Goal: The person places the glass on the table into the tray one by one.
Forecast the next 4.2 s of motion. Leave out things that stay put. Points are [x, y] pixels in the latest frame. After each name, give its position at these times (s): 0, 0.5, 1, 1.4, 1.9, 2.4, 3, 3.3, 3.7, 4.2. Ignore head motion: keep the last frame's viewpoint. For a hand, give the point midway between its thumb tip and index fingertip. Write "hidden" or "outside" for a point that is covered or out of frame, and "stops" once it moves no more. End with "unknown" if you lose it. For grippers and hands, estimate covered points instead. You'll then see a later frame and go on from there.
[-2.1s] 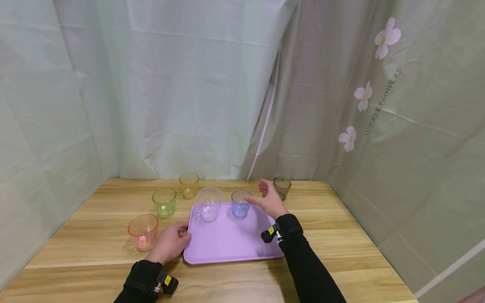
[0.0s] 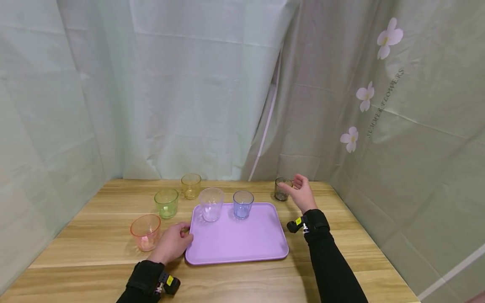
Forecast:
right hand: [281, 180] [283, 181] [281, 184] [277, 186] [276, 188] [275, 188] [276, 186] [277, 185] [275, 183] [275, 180]

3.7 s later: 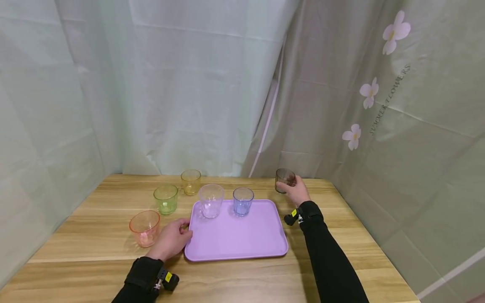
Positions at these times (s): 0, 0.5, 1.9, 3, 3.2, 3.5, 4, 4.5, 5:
dark gray glass: [285, 181] [284, 179] [278, 184] [270, 197] [268, 199] stops
right hand: [276, 180] [275, 178] [269, 185] [260, 198] stops

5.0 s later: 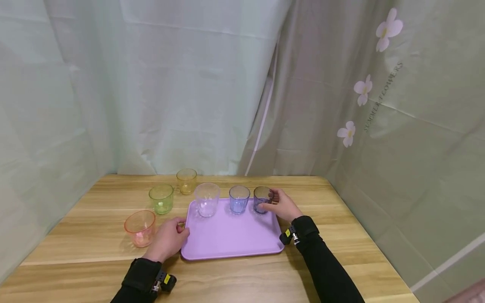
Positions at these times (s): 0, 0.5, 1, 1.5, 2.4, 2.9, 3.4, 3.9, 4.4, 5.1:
pink glass cup: [140, 228] [140, 228] [140, 228] [140, 228] [140, 228] [140, 230] [140, 229] [141, 228] [144, 227] [152, 221]
left hand: [179, 227] [179, 221] [176, 208] [145, 193] [130, 213] [135, 219] [136, 224] [139, 224] [142, 221] [150, 216]
right hand: [257, 198] [264, 195] [274, 195] [273, 216] [269, 225] stops

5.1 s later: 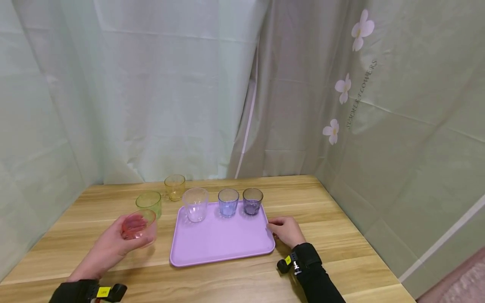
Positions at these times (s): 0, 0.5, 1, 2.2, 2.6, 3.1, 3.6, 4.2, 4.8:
pink glass cup: [139, 229] [149, 225] [159, 225] [182, 224] [191, 224] [200, 223] [208, 223] [217, 221] [224, 219]
left hand: [137, 224] [148, 224] [157, 225] [180, 226] [189, 227] [198, 226] [206, 226] [213, 224] [220, 220]

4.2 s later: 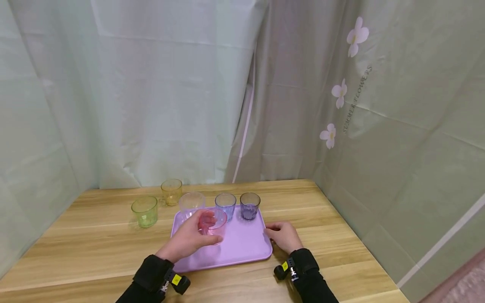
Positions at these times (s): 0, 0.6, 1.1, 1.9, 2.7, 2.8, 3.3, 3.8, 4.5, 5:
pink glass cup: [213, 226] [220, 224] [224, 222] [230, 221] [241, 225] [242, 226] [250, 231] [256, 232] stops
left hand: [210, 228] [216, 225] [220, 223] [227, 225] [237, 229] [238, 229] [246, 233] [250, 232] stops

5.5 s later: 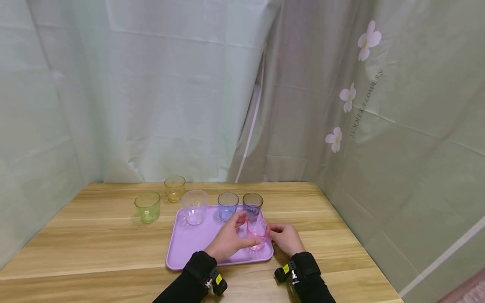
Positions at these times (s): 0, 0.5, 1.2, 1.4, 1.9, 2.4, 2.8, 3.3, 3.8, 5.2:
left hand: [245, 227] [242, 223] [237, 217] [235, 217] [226, 215] [221, 212] [215, 208] [207, 204] [196, 196] [161, 179]

